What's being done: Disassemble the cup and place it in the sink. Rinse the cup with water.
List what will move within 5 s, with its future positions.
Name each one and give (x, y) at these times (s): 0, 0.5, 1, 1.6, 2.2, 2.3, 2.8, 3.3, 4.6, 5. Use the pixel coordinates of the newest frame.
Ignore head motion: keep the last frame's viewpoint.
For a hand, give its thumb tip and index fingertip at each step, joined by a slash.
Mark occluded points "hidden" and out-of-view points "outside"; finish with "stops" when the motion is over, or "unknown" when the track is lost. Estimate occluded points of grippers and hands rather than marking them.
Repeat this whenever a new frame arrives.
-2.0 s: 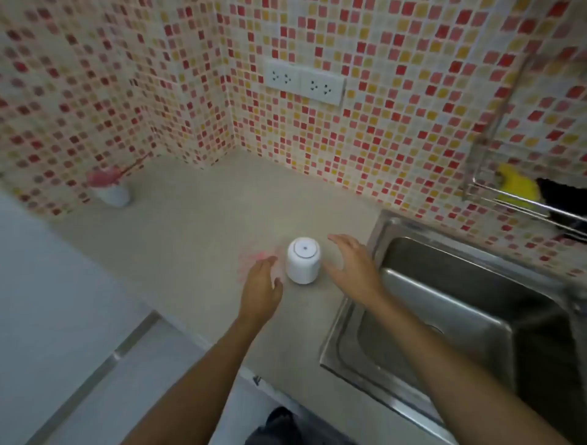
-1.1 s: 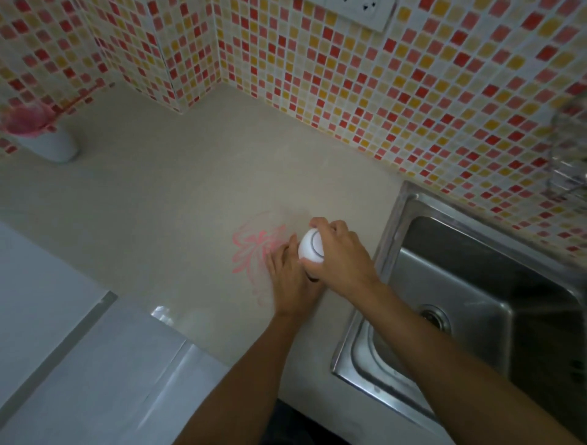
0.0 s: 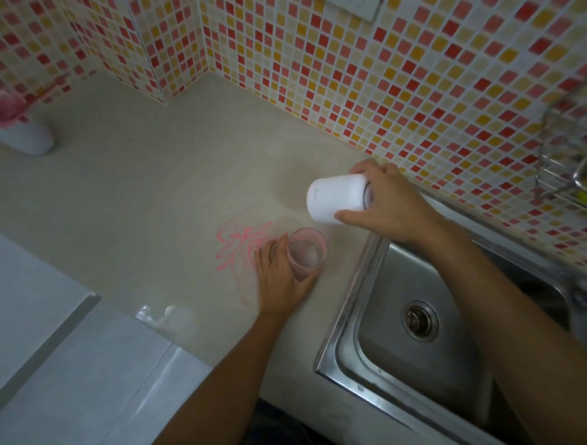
white cylindrical cup cover: (338, 198) (354, 229) (349, 237) stops
clear plastic cup: (306, 251) (306, 252) (305, 252) (385, 313) (431, 352) (434, 354) (452, 351) (569, 331) (584, 333) (586, 334)
chrome tap handle: hidden hidden hidden outside outside outside outside outside (577, 301) outside
thin white plastic stick: hidden (354, 206) (351, 233) (356, 232) stops
left hand: (319, 269)/(286, 236) (318, 267)/(286, 237) (319, 268)/(281, 241) (397, 337)/(382, 298) (404, 362)/(424, 335) (401, 359)/(428, 337) (417, 359)/(450, 328) (567, 352)/(561, 309) outside/(568, 314) outside/(573, 317)
right hand: (339, 217)/(351, 174) (342, 248)/(362, 229) (335, 265)/(361, 232) (443, 394)/(463, 377) (483, 412)/(485, 393) (482, 413)/(484, 394) (485, 413)/(492, 388) outside outside outside

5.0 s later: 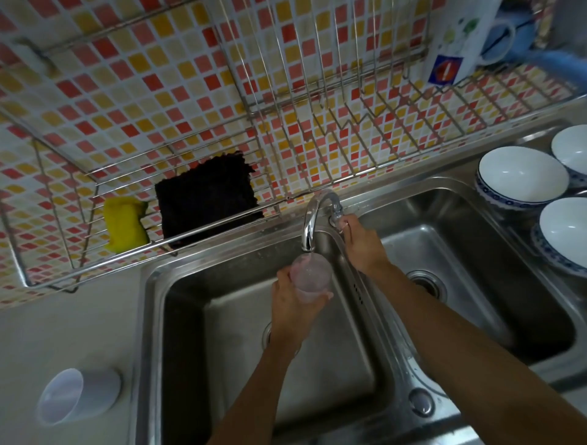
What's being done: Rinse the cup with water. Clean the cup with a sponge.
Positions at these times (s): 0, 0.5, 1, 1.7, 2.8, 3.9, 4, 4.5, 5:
clear plastic cup: (311, 276) (299, 284) (299, 323) (279, 314) (109, 373) (138, 371) (141, 368) (177, 333) (194, 309)
yellow sponge: (125, 223) (125, 223) (125, 223) (125, 223) (108, 213) (156, 385) (165, 375) (200, 330) (217, 315)
left hand: (332, 295)/(296, 270) (321, 304)/(286, 277) (307, 345)/(286, 314) (289, 336)/(264, 298) (138, 398)/(99, 355) (146, 386)/(131, 343) (144, 384)/(136, 340) (180, 351)/(169, 299) (212, 342)/(186, 282)
right hand: (344, 223)/(342, 223) (342, 230)/(343, 221) (368, 301)/(359, 270) (352, 291)/(355, 262) (107, 235)/(124, 214) (165, 400)/(148, 383) (175, 389)/(155, 379) (219, 342)/(193, 343) (234, 324)/(216, 312)

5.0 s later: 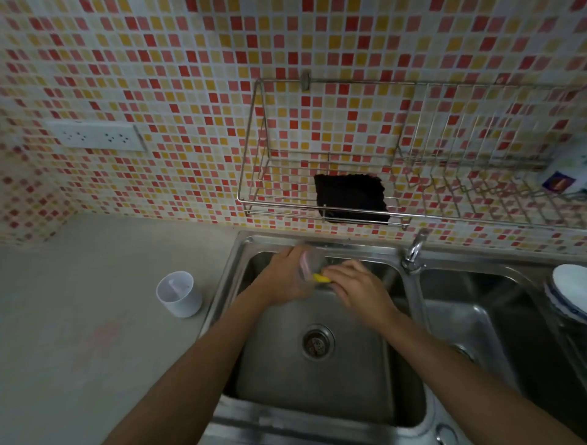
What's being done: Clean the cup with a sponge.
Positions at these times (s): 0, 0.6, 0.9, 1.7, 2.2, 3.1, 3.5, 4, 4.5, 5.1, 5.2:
clear plastic cup: (310, 266) (324, 272) (326, 272) (326, 255) (324, 268) (323, 258) (324, 271) (315, 268) (304, 261) (304, 272) (304, 277)
yellow sponge: (321, 278) (336, 268) (344, 298) (338, 279) (334, 279) (337, 279) (336, 268) (324, 273) (321, 290) (312, 277) (311, 275)
left hand: (315, 294)/(310, 246) (322, 296)/(328, 252) (322, 294)/(330, 252) (333, 280)/(325, 237) (325, 289)/(329, 249) (338, 284)/(321, 238) (328, 288)/(332, 250) (316, 289)/(323, 244) (317, 287)/(302, 241) (313, 295)/(309, 253) (317, 299)/(312, 258)
right hand: (331, 290)/(324, 275) (353, 297)/(333, 281) (341, 291)/(329, 284) (342, 276)/(328, 265) (340, 290)/(323, 280) (337, 280)/(323, 270) (350, 294)/(331, 282) (341, 289)/(324, 280) (314, 279)/(301, 270) (314, 293)/(297, 287) (325, 296)/(307, 288)

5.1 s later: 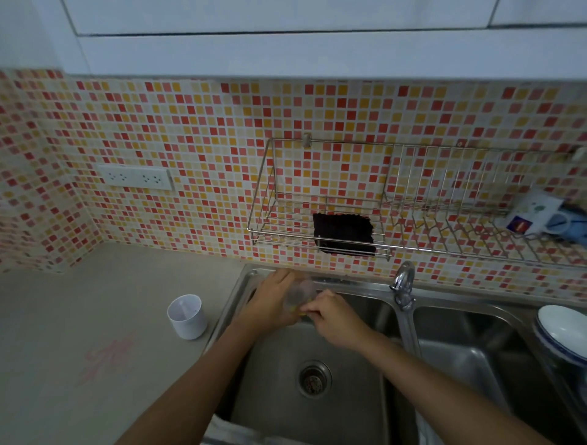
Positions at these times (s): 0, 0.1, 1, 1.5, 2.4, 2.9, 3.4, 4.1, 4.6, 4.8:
clear plastic cup: (300, 293) (300, 296) (290, 285) (293, 299) (288, 293) (291, 300) (285, 309) (284, 305) (275, 306) (267, 297)
yellow sponge: (308, 299) (307, 297) (297, 297) (302, 307) (299, 302) (299, 307) (296, 309) (291, 307) (286, 318) (302, 287)
left hand: (307, 313)/(305, 276) (310, 316)/(307, 280) (300, 305)/(291, 268) (297, 317)/(298, 280) (292, 313)/(284, 278) (292, 316)/(294, 282) (284, 330)/(292, 287) (290, 325)/(288, 285) (278, 325)/(277, 284) (274, 315)/(266, 277)
right hand: (307, 311)/(294, 306) (318, 315)/(302, 308) (305, 302)/(291, 294) (311, 317)/(296, 309) (304, 312)/(292, 300) (309, 319)/(294, 308) (311, 336)/(296, 321) (307, 328)/(290, 319) (296, 320)/(282, 316) (302, 279)/(296, 268)

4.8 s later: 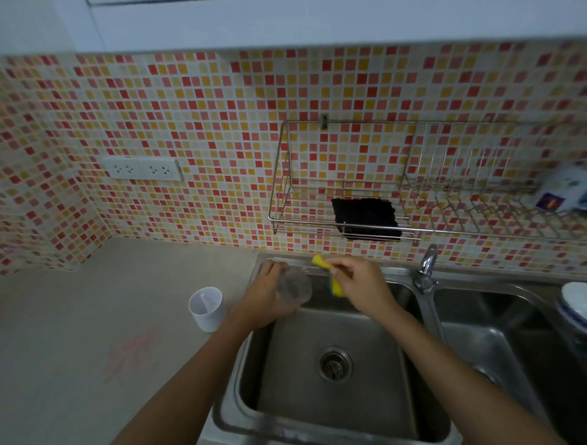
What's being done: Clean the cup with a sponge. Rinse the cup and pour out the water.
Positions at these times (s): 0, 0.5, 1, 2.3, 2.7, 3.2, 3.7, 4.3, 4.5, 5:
clear plastic cup: (293, 286) (276, 271) (279, 278) (411, 295) (420, 302) (415, 300) (413, 306) (408, 306) (409, 302) (374, 343)
yellow sponge: (331, 275) (308, 204) (314, 214) stops
chrome tap handle: (424, 283) (424, 283) (424, 283) (417, 288) (416, 288) (413, 289) (415, 287) (425, 284) stops
left hand: (301, 305)/(291, 266) (285, 295)/(274, 249) (289, 303)/(279, 261) (425, 319)/(408, 289) (432, 321)/(415, 296) (428, 320)/(411, 293) (428, 327)/(407, 296) (423, 325)/(401, 295) (425, 323)/(403, 292) (385, 370)/(369, 329)
right hand: (331, 267)/(324, 256) (312, 195)/(310, 200) (318, 240)/(315, 229) (426, 304)/(408, 287) (416, 305)/(404, 290) (418, 308)/(404, 287) (423, 300)/(409, 287) (434, 300)/(429, 286) (433, 296)/(431, 283) (414, 398)/(407, 378)

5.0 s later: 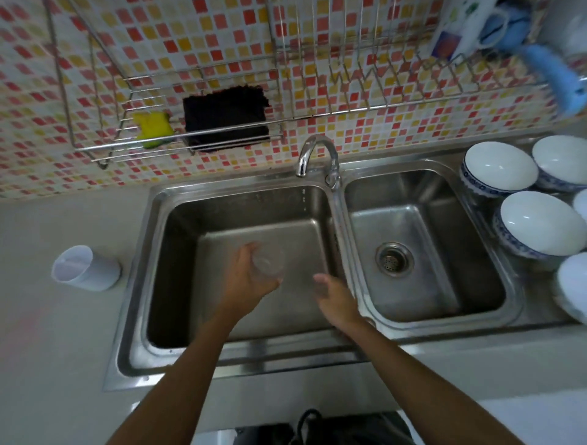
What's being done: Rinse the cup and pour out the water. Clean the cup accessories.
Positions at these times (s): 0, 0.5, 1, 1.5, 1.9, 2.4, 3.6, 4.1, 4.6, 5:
white cylindrical cup cover: (86, 269) (86, 269) (86, 269) (86, 269) (86, 269) (86, 269) (86, 269) (86, 269) (73, 272) (56, 275)
clear plastic cup: (268, 261) (264, 307) (241, 290) (224, 280) (227, 301) (210, 290) (63, 324) stops
thin white plastic stick: (70, 265) (70, 265) (70, 265) (70, 265) (70, 265) (70, 265) (70, 265) (70, 265) (70, 267) (39, 251)
left hand: (281, 284)/(262, 249) (265, 324)/(258, 285) (238, 317)/(257, 287) (230, 313)/(249, 280) (238, 320)/(239, 285) (225, 306)/(196, 276) (91, 328)/(43, 318) (35, 313)/(24, 299) (60, 263)/(69, 251) (16, 242)/(25, 236)
right hand: (317, 298)/(313, 280) (301, 316)/(304, 311) (301, 317)/(305, 310) (302, 317)/(306, 309) (300, 321)/(305, 311) (292, 286)/(299, 262) (163, 307)/(164, 301) (92, 294)/(106, 264) (65, 289)/(79, 246) (68, 265)/(71, 224)

